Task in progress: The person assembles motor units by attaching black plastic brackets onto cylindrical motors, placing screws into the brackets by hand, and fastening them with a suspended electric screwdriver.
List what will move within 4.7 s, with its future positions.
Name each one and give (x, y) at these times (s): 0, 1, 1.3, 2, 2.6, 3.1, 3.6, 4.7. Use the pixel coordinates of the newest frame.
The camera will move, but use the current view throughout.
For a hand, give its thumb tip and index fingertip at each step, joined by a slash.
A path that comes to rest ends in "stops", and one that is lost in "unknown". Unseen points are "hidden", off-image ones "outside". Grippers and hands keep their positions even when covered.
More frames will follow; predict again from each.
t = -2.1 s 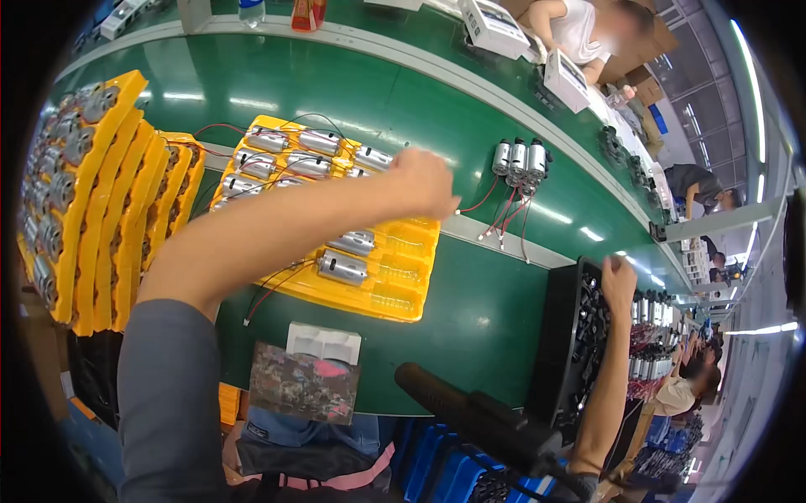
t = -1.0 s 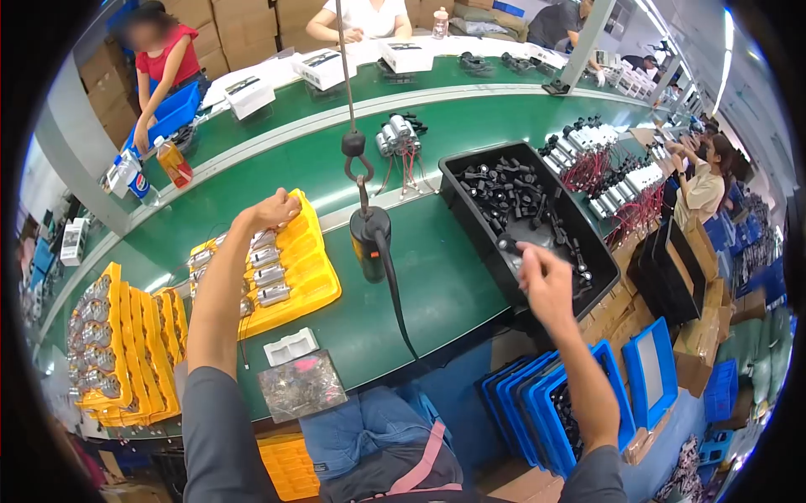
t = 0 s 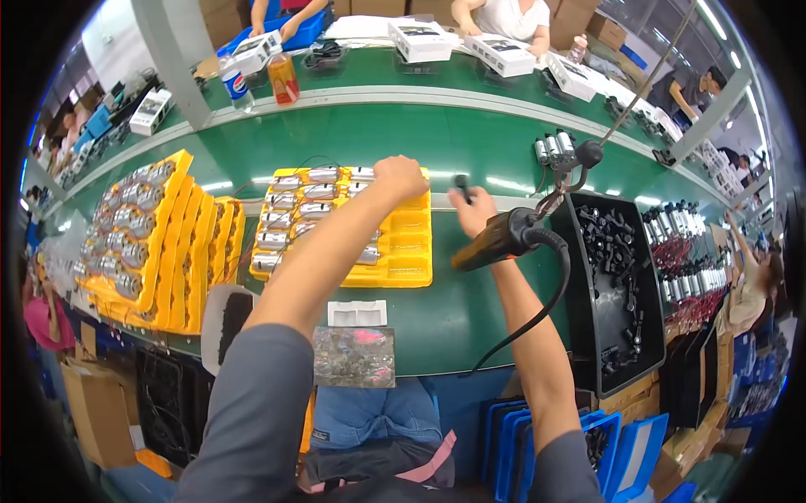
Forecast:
silver cylindrical motor: hidden (352, 300) (358, 342) (350, 392) (388, 402) (388, 389) (385, 388) (378, 337)
black plastic bracket: (462, 187) (485, 446) (422, 434) (431, 405) (416, 380) (415, 377) (409, 373) (384, 313)
left hand: (425, 184)/(407, 177) (310, 306)/(353, 278) (345, 375)/(365, 325) (356, 412)/(359, 374) (395, 423)/(384, 379) (381, 405)/(381, 379) (373, 402)/(388, 390) (383, 364)/(367, 336)
right hand: (452, 191)/(462, 194) (463, 437)/(519, 397) (408, 445)/(427, 410) (419, 414)/(420, 390) (412, 386)/(407, 360) (411, 379)/(407, 372) (398, 374)/(397, 370) (383, 322)/(383, 308)

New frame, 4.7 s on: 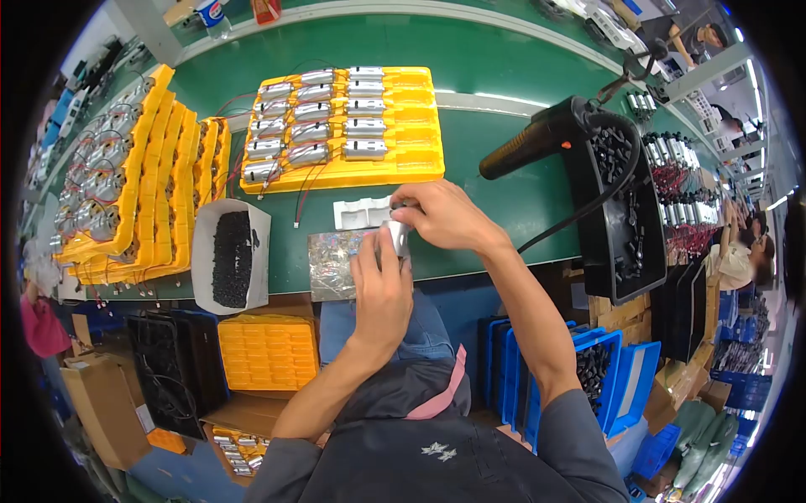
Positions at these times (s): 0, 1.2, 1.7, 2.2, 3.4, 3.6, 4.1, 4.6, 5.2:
black electric screwdriver: (539, 136) (539, 136) (534, 182) (542, 264) (426, 111) (428, 114) (441, 127) (420, 114) (424, 124)
black plastic bracket: (402, 205) hidden hidden (399, 186) hidden hidden hidden hidden hidden
left hand: (404, 263)/(387, 229) (243, 270)/(242, 251) (217, 252)/(217, 239) (414, 285)/(410, 275) (393, 211)/(380, 197) (387, 213)/(375, 198) (378, 205)/(369, 196) (370, 200)/(374, 183) (374, 208)/(384, 180)
right hand: (401, 215)/(398, 201) (603, 228)/(640, 194) (526, 197)/(550, 177) (475, 263)/(527, 208) (381, 135)/(399, 94) (379, 134)/(397, 93) (389, 139)/(410, 100) (379, 136)/(393, 99) (382, 147)/(395, 112)

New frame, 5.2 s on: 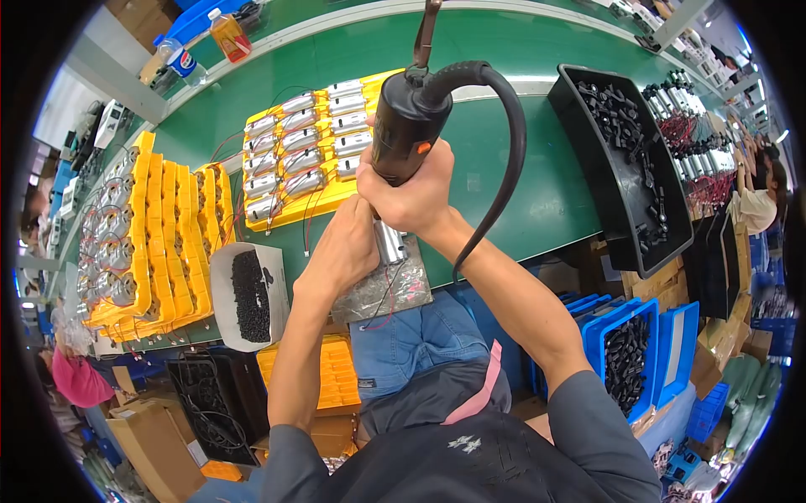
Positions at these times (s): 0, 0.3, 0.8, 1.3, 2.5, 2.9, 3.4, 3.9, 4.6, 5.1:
black electric screwdriver: (408, 130) (403, 131) (359, 146) (318, 143) (636, 266) (619, 265) (532, 219) (467, 112) stops
silver cylindrical motor: (389, 243) (391, 244) (390, 241) (391, 240) (474, 166) (498, 141) stops
silver cylindrical motor: (349, 166) (349, 166) (349, 166) (349, 166) (349, 166) (349, 166) (335, 154) (317, 140) (411, 296) (418, 329)
black plastic bracket: hidden hidden hidden hidden (490, 138) (508, 122) stops
black plastic bracket: hidden hidden hidden hidden hidden hidden hidden hidden (673, 204) (456, 297)
left hand: (374, 226)/(378, 196) (382, 242)/(374, 197) (393, 264)/(369, 195) (392, 267)/(366, 200) (491, 176)/(464, 147) (509, 129)/(463, 115) (372, 166)/(344, 151) (292, 124)/(316, 129) (431, 301)/(419, 299) (442, 337)/(417, 313)
right hand: (359, 170)/(364, 131) (356, 171)/(362, 128) (327, 183)/(326, 152) (307, 189)/(303, 167) (568, 260)/(609, 208) (549, 267)/(586, 209) (513, 257)/(533, 175) (632, 154)/(636, 133) (686, 208)/(685, 191) (468, 300)/(450, 276)

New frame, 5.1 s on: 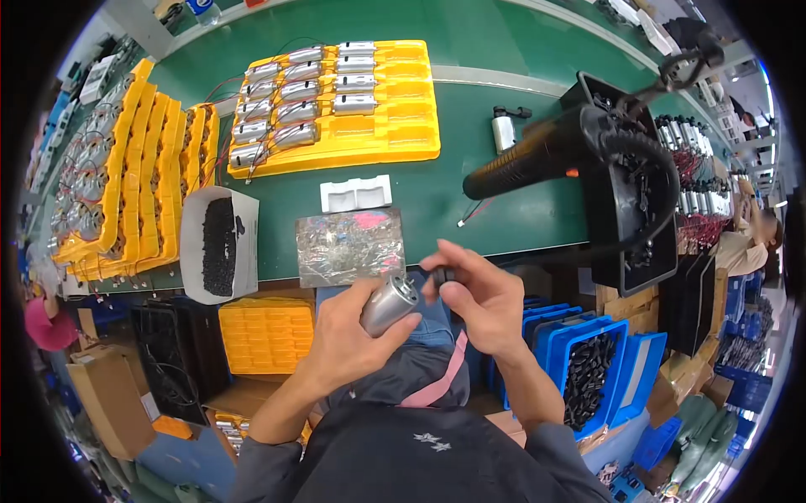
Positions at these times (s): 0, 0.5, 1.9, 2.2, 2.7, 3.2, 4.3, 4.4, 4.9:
black electric screwdriver: (539, 153) (539, 153) (539, 153) (539, 153) (539, 153) (539, 153) (536, 109) (535, 112) (468, 96)
silver cylindrical motor: (389, 306) (385, 307) (393, 300) (376, 258) (368, 197) (367, 200) (371, 211) stops
black plastic bracket: (437, 277) (413, 283) hidden (402, 224) (369, 166) (366, 171) (373, 177) stops
left hand: (414, 318)/(391, 288) (406, 326)/(384, 306) (408, 314)/(383, 299) (396, 269)/(378, 254) (390, 219)/(353, 201) (386, 222)/(350, 208) (207, 217)/(209, 213) (222, 221)/(224, 213) (365, 187)/(359, 178)
right hand: (449, 282)/(433, 253) (415, 290)/(404, 266) (407, 277)/(405, 266) (394, 233)/(392, 213) (368, 171)/(365, 162) (366, 180)/(367, 172) (507, 143)/(544, 90) (482, 118)/(518, 81) (382, 110)/(422, 60)

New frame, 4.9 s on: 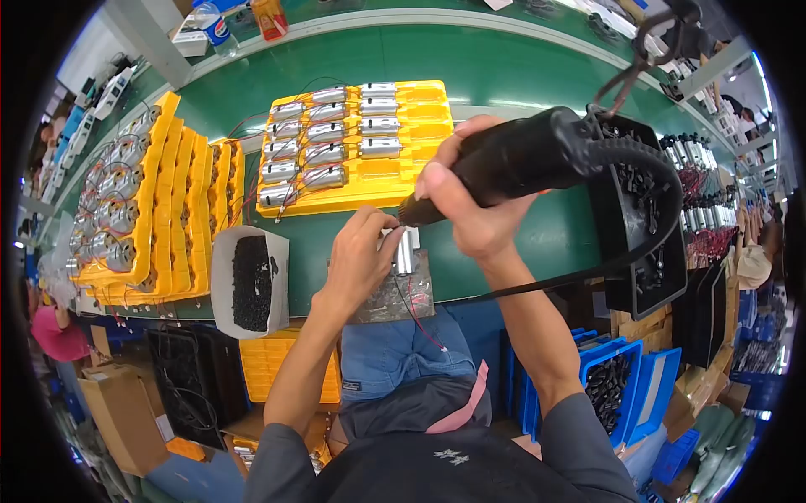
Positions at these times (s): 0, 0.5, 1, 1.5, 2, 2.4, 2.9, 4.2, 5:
black electric screwdriver: (504, 163) (467, 170) (447, 150) (443, 150) (410, 144) (376, 134) (478, 164) (589, 319) (523, 225)
silver cylindrical motor: (404, 253) (404, 253) (404, 253) (404, 253) (401, 253) (402, 252) (404, 256) (516, 169) hidden
silver cylindrical motor: (380, 147) (380, 147) (380, 147) (380, 147) (380, 147) (380, 147) (380, 147) (380, 147) (359, 109)
black plastic bracket: (408, 225) (408, 225) (408, 225) (408, 225) (408, 225) (408, 225) (408, 225) (536, 146) hidden
left hand: (397, 231)/(392, 223) (397, 232)/(388, 226) (408, 240)/(400, 224) (409, 245)/(394, 212) (406, 274)/(394, 204) (406, 278)/(389, 212) (409, 277)/(388, 207) (509, 137)/(480, 120) (358, 100)/(344, 103)
right hand: (425, 172)/(461, 125) (402, 182)/(430, 133) (387, 172)/(406, 132) (383, 176)/(400, 135) (362, 182)/(369, 143) (345, 176)/(357, 158) (410, 196)/(437, 134) (530, 324)/(571, 280) (485, 248)/(511, 173)

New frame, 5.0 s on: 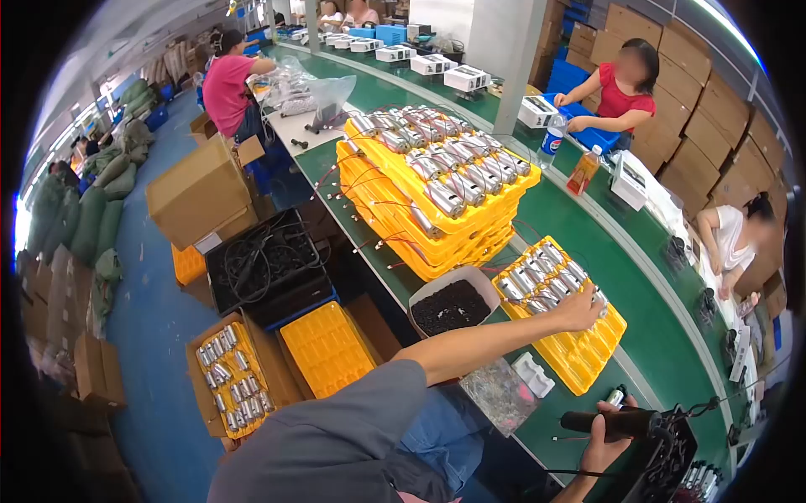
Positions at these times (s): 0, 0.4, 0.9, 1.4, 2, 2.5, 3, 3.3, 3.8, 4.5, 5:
black electric screwdriver: (615, 424) (621, 398) (634, 400) (650, 406) stops
silver cylindrical motor: (594, 302) (557, 342) (503, 431) (490, 448) (506, 443) (522, 448) (519, 433) (514, 436) (504, 435) (528, 420) (541, 386)
black plastic bracket: hidden hidden hidden hidden outside (545, 459) (543, 443) (543, 442) (536, 466) (551, 411) (554, 372)
left hand: (601, 298)/(590, 289) (570, 359)/(555, 361) (510, 448)/(509, 437) (495, 465)/(494, 456) (511, 461)/(514, 446) (518, 460)/(542, 437) (507, 438)/(538, 433) (502, 443)/(530, 443) (502, 442)/(521, 452) (513, 436)/(535, 409) (532, 405)/(542, 378)
right hand: (597, 417)/(632, 396) (604, 412)/(636, 371) (627, 430)/(655, 390) (636, 471)/(637, 475) outside/(657, 502) (542, 462)/(553, 443) (540, 455)/(552, 428) (544, 447)/(545, 427) (539, 442)/(527, 432) (551, 416)/(552, 399) (554, 371)/(553, 364)

